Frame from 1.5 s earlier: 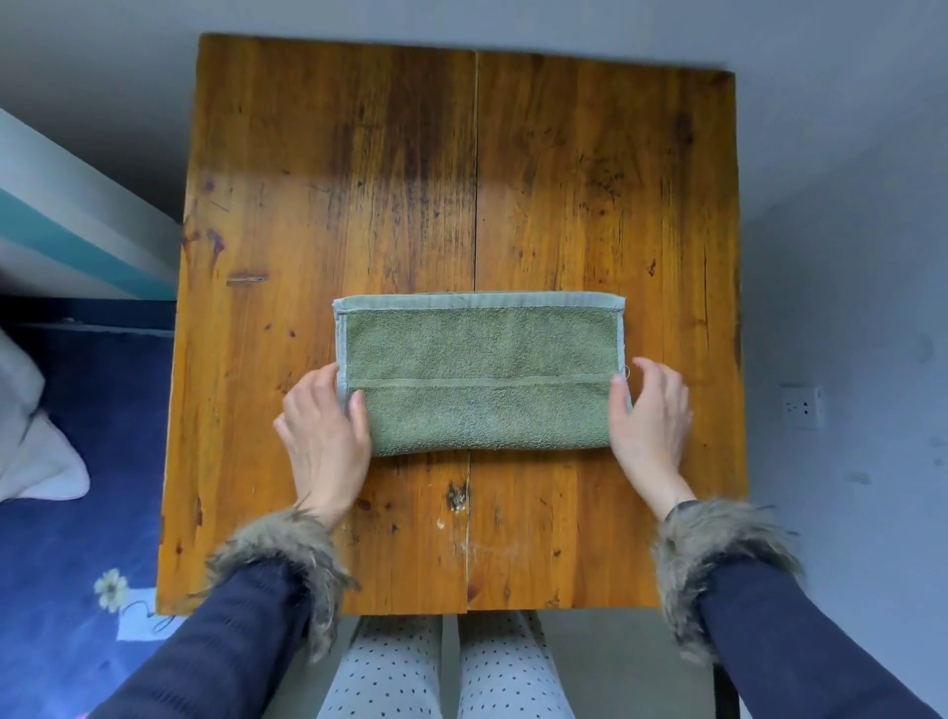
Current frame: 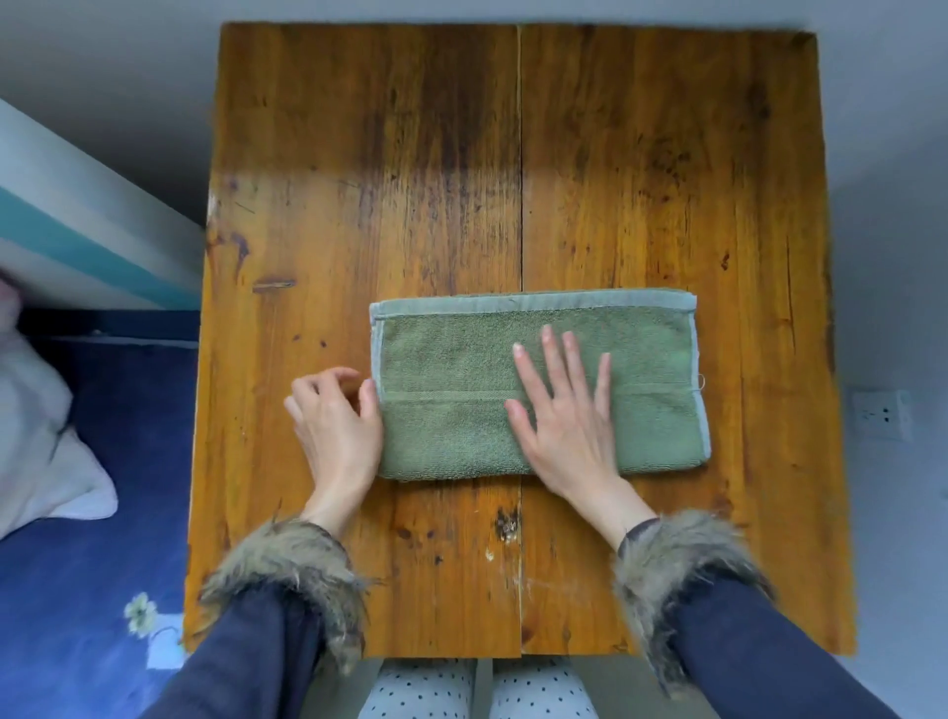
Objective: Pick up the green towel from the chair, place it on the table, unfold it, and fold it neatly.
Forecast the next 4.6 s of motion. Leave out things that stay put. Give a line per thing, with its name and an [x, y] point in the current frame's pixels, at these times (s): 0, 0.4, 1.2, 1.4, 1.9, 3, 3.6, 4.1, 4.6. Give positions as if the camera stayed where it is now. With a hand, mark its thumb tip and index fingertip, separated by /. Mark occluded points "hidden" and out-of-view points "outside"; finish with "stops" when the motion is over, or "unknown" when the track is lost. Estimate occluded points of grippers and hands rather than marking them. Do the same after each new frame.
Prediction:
green towel: [536, 385] [540, 385] [564, 390] [631, 384] [620, 373] [629, 378] [626, 376] [621, 380] [617, 383]
left hand: [364, 381]/[350, 375] [387, 378]/[373, 385] [458, 350]/[449, 336] [594, 332]/[589, 313] [695, 368]/[685, 349] [630, 384]/[615, 332] [616, 351]/[607, 301] [541, 355]/[499, 320] [566, 362]/[538, 356]
right hand: [509, 398]/[522, 341] [502, 399]/[513, 348] [586, 396]/[584, 353] [681, 396]/[667, 375] [714, 407]/[689, 399] [692, 357]/[705, 316] [656, 344]/[660, 295] [697, 361]/[703, 355] [670, 340]/[667, 367]

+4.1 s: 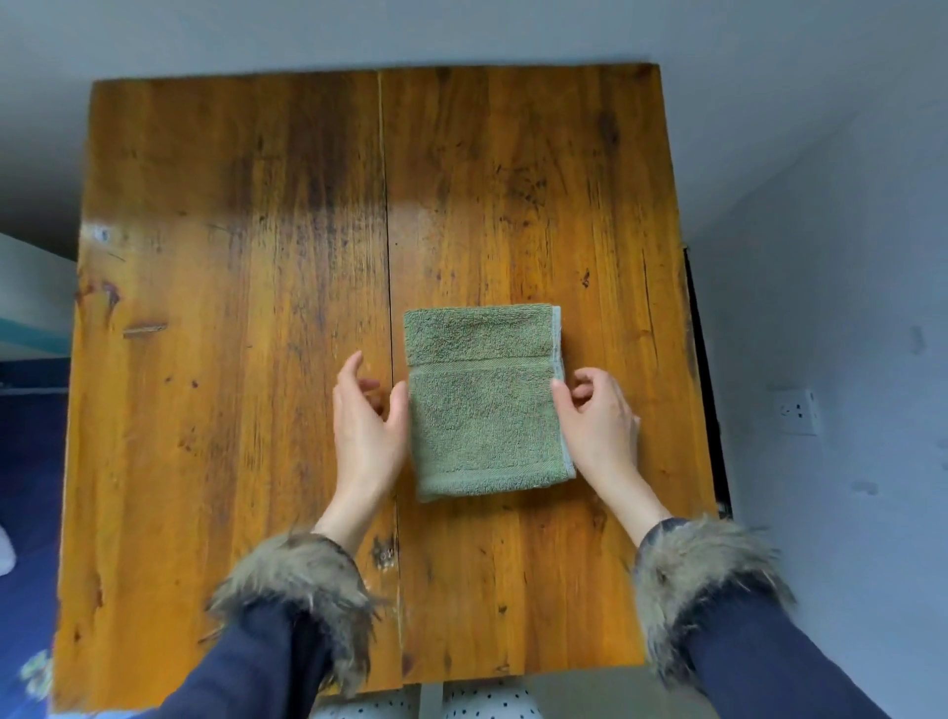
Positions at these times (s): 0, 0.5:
left hand: [403, 382]/[363, 350] [433, 387]/[415, 382]
right hand: [556, 377]/[571, 370] [531, 359]/[541, 384]

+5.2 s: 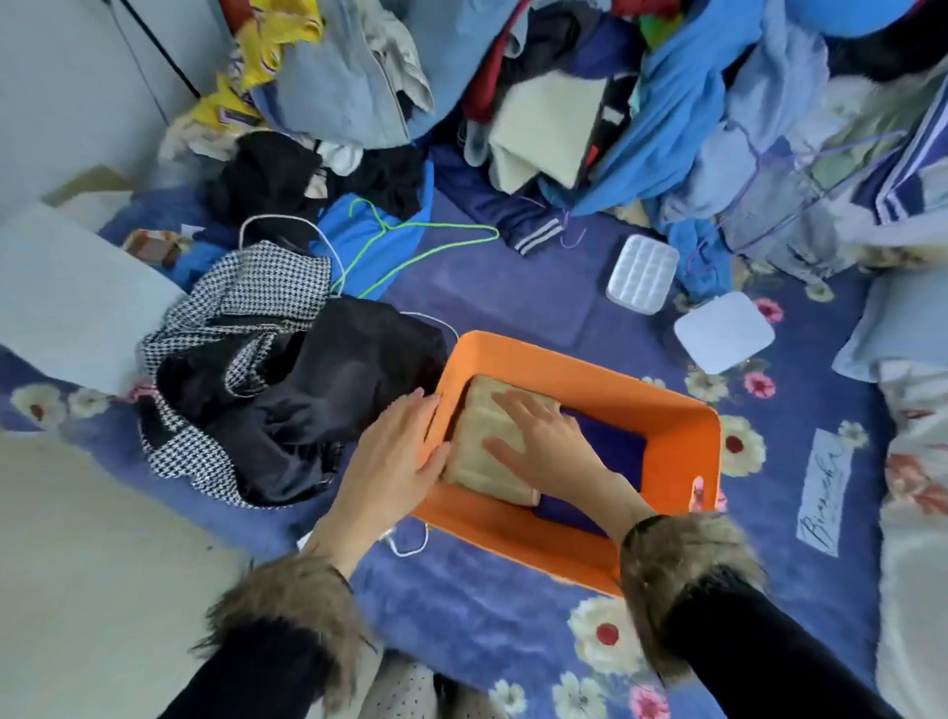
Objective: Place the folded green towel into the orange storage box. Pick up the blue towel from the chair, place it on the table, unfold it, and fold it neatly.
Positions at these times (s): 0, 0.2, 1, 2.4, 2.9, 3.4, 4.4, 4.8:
left hand: [445, 444]/[434, 396] [286, 481]/[250, 417] outside outside outside outside unknown
right hand: [483, 436]/[491, 387] [328, 452]/[332, 369] outside outside outside outside unknown

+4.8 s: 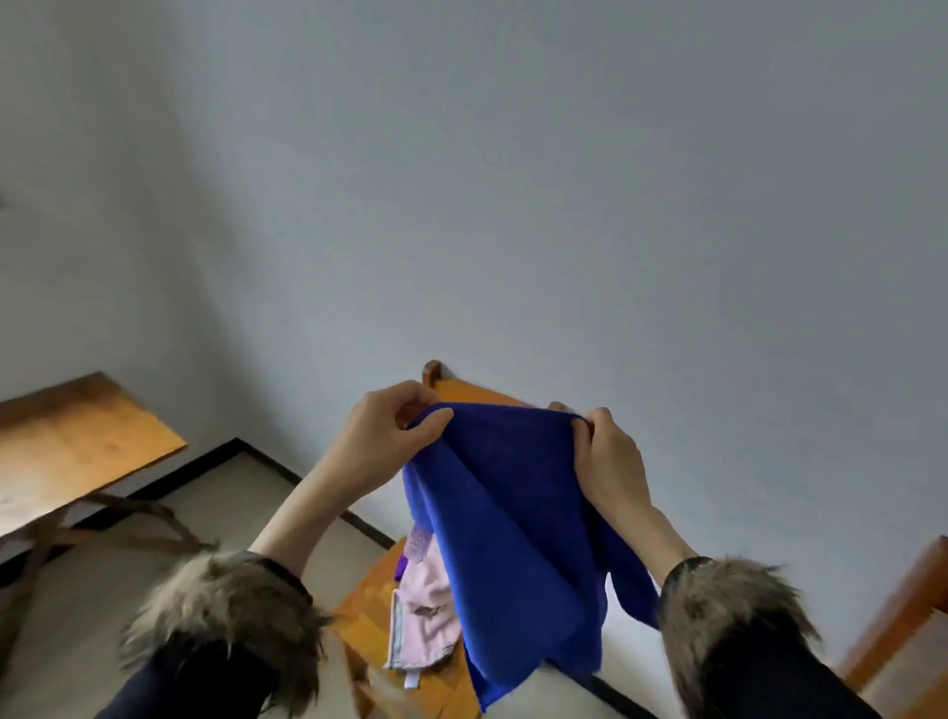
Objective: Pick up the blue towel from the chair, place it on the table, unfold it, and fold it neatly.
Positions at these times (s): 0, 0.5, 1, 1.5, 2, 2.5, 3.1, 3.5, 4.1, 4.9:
blue towel: [518, 534] [99, 512] outside outside outside outside outside outside outside outside
left hand: [447, 411]/[448, 419] outside outside outside outside outside outside outside outside outside
right hand: [579, 415]/[572, 431] [206, 392]/[216, 403] [41, 369]/[45, 374] outside outside [7, 387]/[11, 389] outside outside outside outside

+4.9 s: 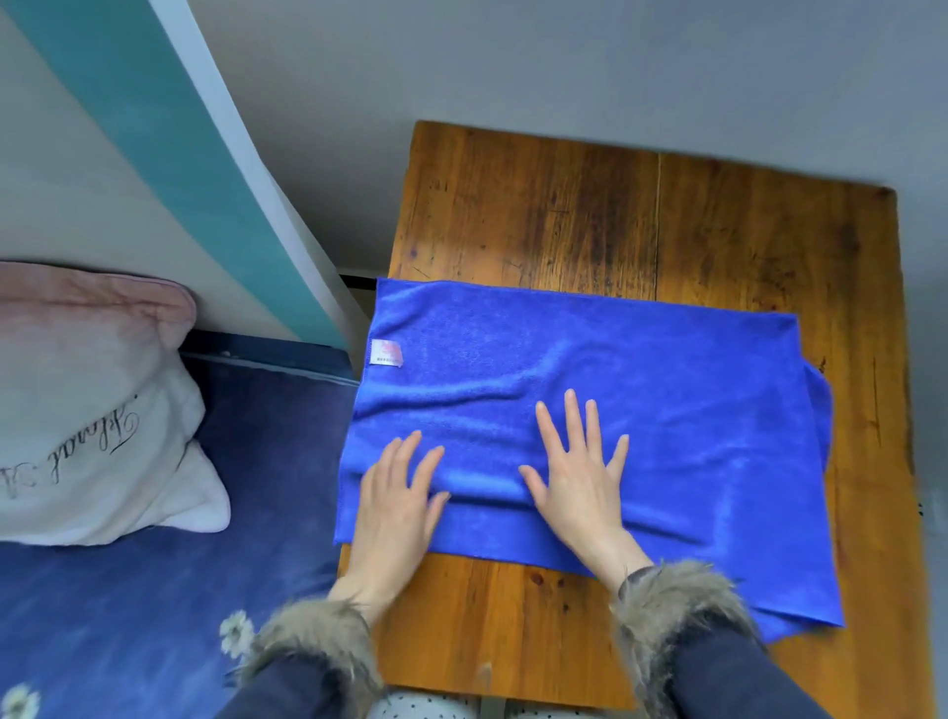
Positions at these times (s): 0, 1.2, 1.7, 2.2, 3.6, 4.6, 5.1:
blue towel: [592, 437] [599, 446] [608, 449] [613, 451] [638, 464] [516, 475] [487, 454]
left hand: [443, 492]/[431, 453] [674, 551]/[682, 496] [735, 537]/[717, 534] [668, 525]/[675, 499] [716, 518]/[733, 510] [372, 508]/[374, 509] [358, 510]/[354, 522]
right hand: [522, 464]/[541, 399] [799, 547]/[796, 537] [817, 542]/[794, 529] [797, 452]/[808, 468] [898, 440]/[888, 420] [478, 301]/[468, 300] [412, 289]/[410, 281]

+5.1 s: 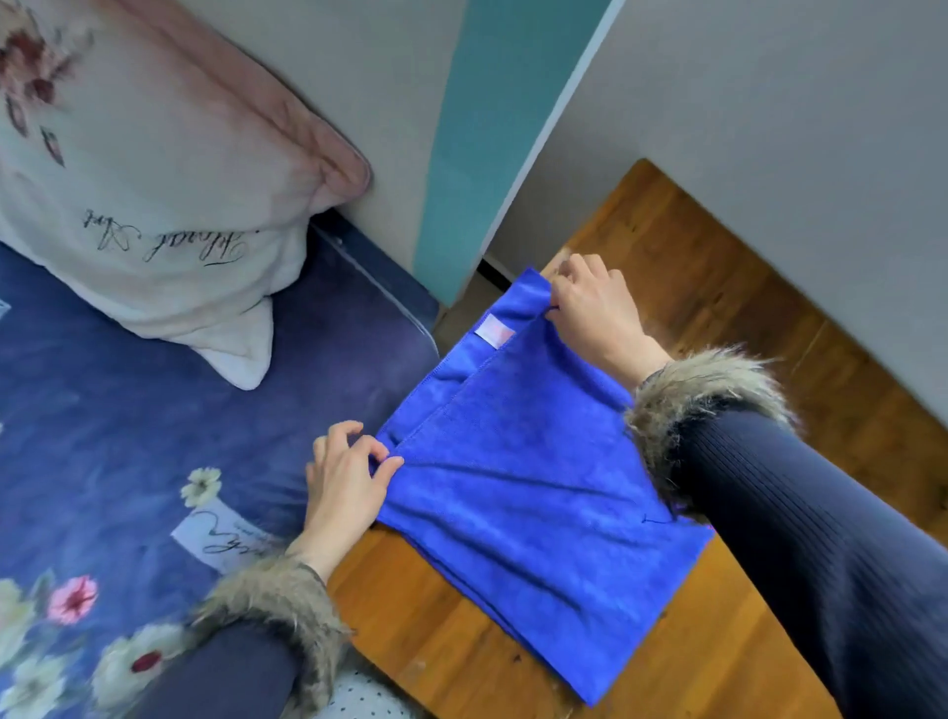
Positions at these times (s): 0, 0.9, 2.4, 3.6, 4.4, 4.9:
blue towel: [541, 482] [562, 501] outside outside outside outside
left hand: [395, 455]/[384, 463] [412, 431]/[411, 441] unknown
right hand: [565, 299]/[564, 290] [671, 328]/[656, 325] outside outside outside outside

